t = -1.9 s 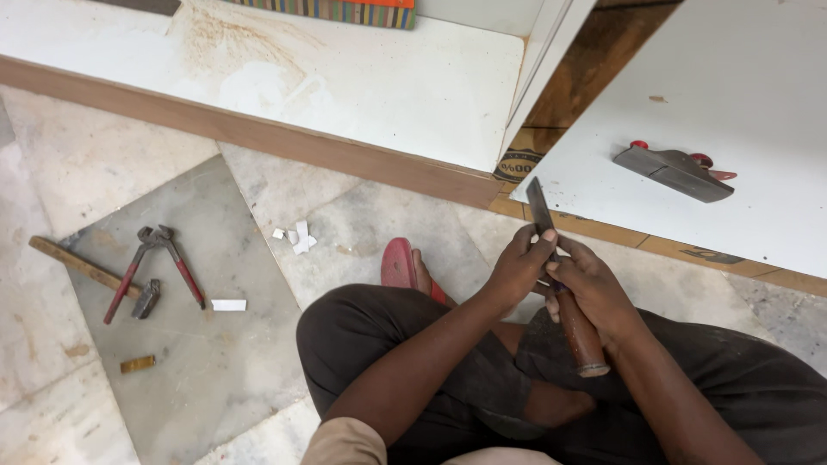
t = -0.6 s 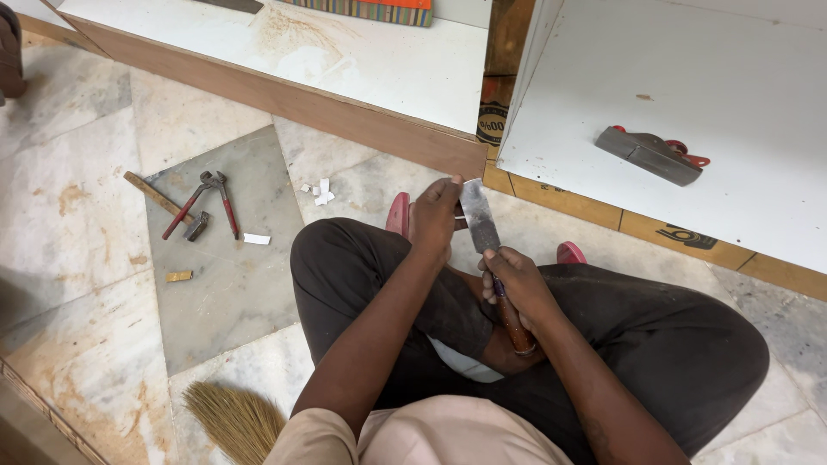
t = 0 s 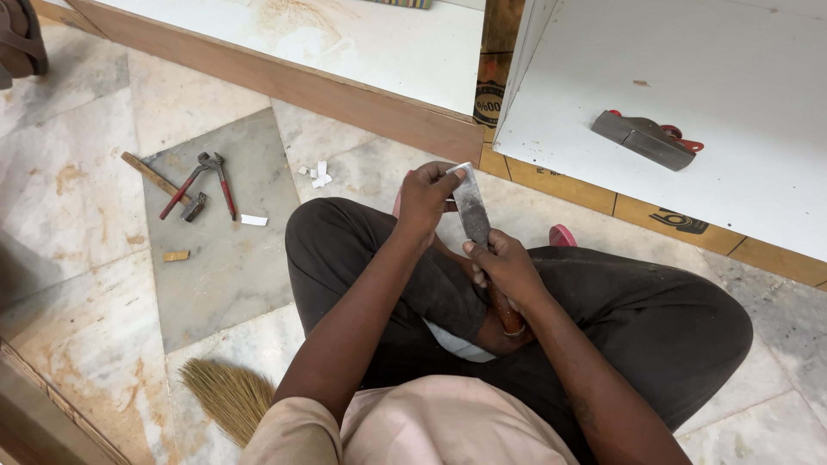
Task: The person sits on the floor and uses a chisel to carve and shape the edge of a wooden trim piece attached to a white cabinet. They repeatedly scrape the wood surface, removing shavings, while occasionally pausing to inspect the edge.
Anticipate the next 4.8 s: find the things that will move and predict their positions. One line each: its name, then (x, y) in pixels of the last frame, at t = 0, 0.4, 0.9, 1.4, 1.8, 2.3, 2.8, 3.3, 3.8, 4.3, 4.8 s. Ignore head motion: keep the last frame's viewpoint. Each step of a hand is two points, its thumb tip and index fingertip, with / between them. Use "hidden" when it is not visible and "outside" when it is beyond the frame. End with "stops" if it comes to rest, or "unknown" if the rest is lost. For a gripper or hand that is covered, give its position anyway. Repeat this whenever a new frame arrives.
wood-handled chisel: (487, 251) (473, 238) (474, 232) (489, 229) stops
left hand: (462, 172)/(465, 176) (443, 158)/(444, 150) (449, 147)/(448, 138) (450, 136)/(449, 141) (464, 136)/(462, 145) (473, 137)/(463, 143) (476, 148)/(472, 160) (477, 147)/(472, 158) (473, 175)/(479, 175) (456, 146)/(471, 169) (456, 146)/(468, 172)
right hand: (464, 244)/(470, 254) (459, 258)/(467, 254) (459, 243)/(465, 253) (469, 227)/(475, 239) (470, 231)/(476, 242) stops

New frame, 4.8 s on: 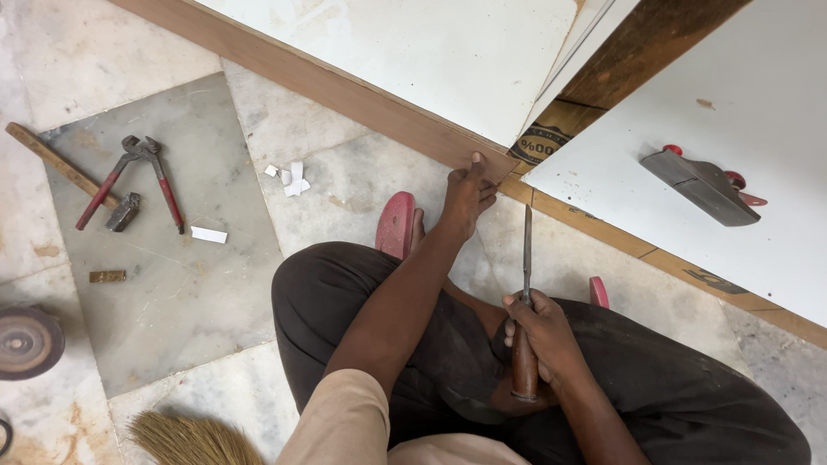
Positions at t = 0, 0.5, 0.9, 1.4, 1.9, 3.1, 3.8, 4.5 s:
wood-handled chisel: (526, 301) (527, 301) (530, 299) (526, 303) (530, 301) (526, 294) (537, 284) (617, 252)
left hand: (478, 153)/(484, 176) (480, 155)/(458, 166) (486, 160)/(453, 167) (494, 162)/(460, 165) (496, 164)/(482, 157) (539, 246)/(526, 226) (542, 256)/(540, 268) (572, 216)/(576, 236)
right hand: (505, 298)/(505, 306) (506, 298)/(508, 308) (508, 294)/(510, 304) (506, 299)/(509, 310) (507, 294)/(512, 303) (514, 323)/(524, 286) (540, 313)/(546, 270) (637, 297)/(638, 256)

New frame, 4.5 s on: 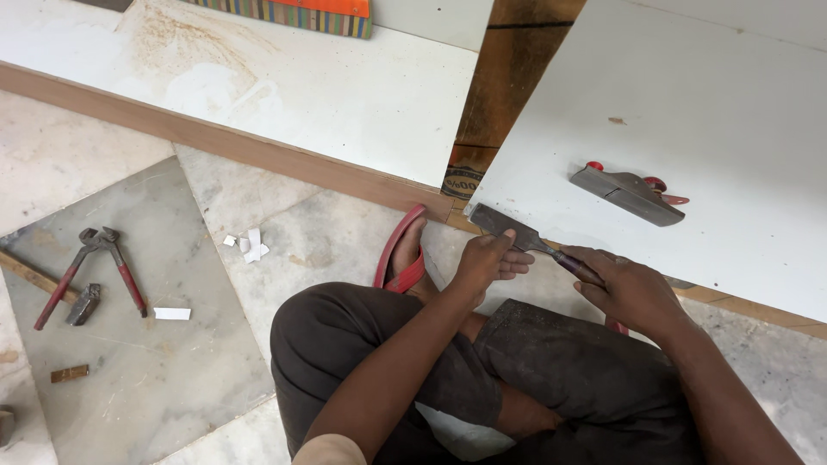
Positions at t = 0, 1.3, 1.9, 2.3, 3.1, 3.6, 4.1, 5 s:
wood-handled chisel: (556, 254) (555, 234) (556, 236) (563, 274) (535, 241) (521, 235) (518, 237) (507, 249)
left hand: (512, 230)/(521, 247) (506, 225)/(516, 240) (508, 226)/(517, 240) (527, 233)/(537, 241) (495, 215)/(509, 226) (487, 214)/(507, 222) stops
right hand: (580, 289)/(574, 254) (580, 254)/(564, 225) (578, 257)/(562, 229) (581, 308)/(578, 281) (556, 260)/(553, 234) (529, 241)/(526, 225) (523, 251)/(513, 230) (517, 277)/(509, 254)

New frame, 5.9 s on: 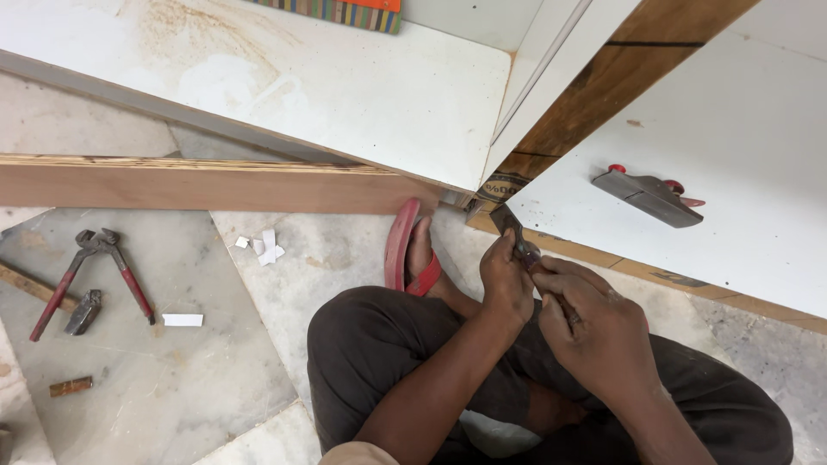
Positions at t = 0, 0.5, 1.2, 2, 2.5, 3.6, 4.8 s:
wood-handled chisel: (532, 262) (564, 285) (559, 373) (543, 332) (546, 332) (560, 251) (559, 238)
left hand: (508, 229)/(523, 239) (538, 237)/(551, 240) (567, 273)/(564, 273) (535, 260)/(529, 258) (539, 255)/(538, 251) (493, 226)/(499, 239) (490, 221)/(497, 240)
right hand: (548, 302)/(544, 278) (579, 350)/(595, 299) (563, 366)/(530, 369) (550, 286)/(542, 259) (564, 274)/(535, 276) (519, 251)/(515, 219) (520, 237)/(513, 210)

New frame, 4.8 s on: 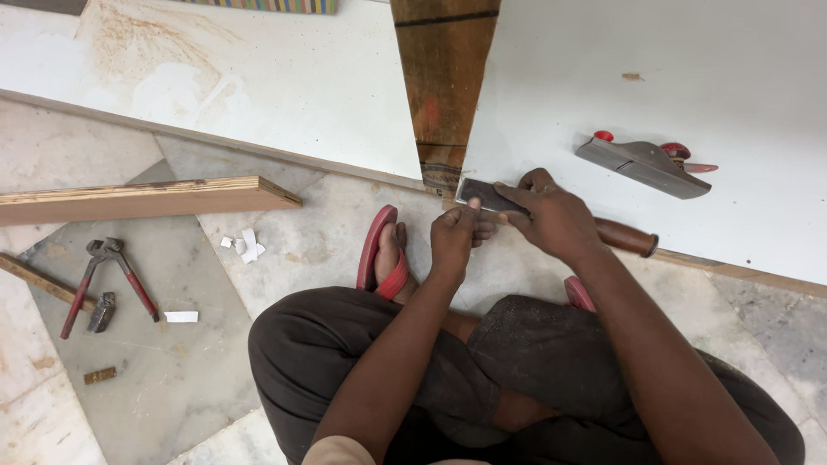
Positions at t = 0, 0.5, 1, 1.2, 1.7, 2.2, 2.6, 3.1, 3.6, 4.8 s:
wood-handled chisel: (553, 217) (553, 219) (553, 218) (554, 218) (550, 223) (567, 222) (560, 215) (576, 236) (568, 285) (551, 276)
left hand: (475, 201)/(486, 220) (480, 204)/(489, 218) (482, 201)/(488, 220) (480, 204)/(487, 216) (479, 199)/(484, 216) (483, 206)/(493, 214) (477, 204)/(489, 210) (490, 198)/(503, 208) (495, 197)/(487, 190) (542, 223)/(507, 224)
right hand: (506, 218)/(498, 188) (505, 225)/(495, 192) (504, 223)/(498, 192) (505, 226)/(496, 193) (497, 221)/(495, 191) (506, 222)/(498, 193) (493, 215)/(496, 202) (504, 220)/(507, 198) (582, 227)/(565, 228) (568, 224)/(549, 220)

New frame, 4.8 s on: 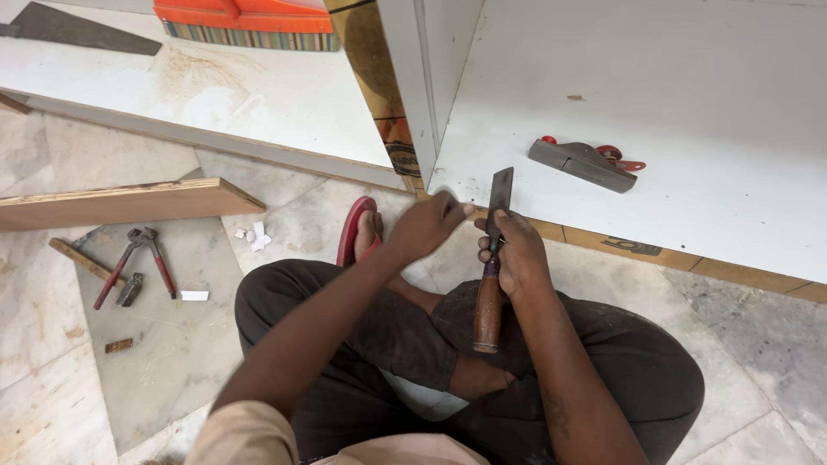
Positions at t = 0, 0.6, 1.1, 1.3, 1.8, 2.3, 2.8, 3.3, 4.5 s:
wood-handled chisel: (492, 261) (454, 271) (438, 255) (452, 257) (441, 268) (442, 268) (446, 262) (492, 235) (506, 204)
left hand: (472, 207)/(451, 215) (448, 283)/(460, 281) (434, 274)/(448, 264) (433, 279)/(430, 285) (429, 245)/(426, 236) (444, 230)/(436, 215) (421, 206)/(422, 208) (469, 202)/(473, 212) (456, 195)/(469, 215)
right hand: (500, 213)/(490, 213) (437, 256)/(446, 227) (432, 250)/(424, 256) (444, 244)/(432, 259) (431, 262)/(425, 273) (431, 265)/(431, 271) (439, 254)/(431, 261) (492, 255)/(496, 232) (531, 216)/(500, 198)

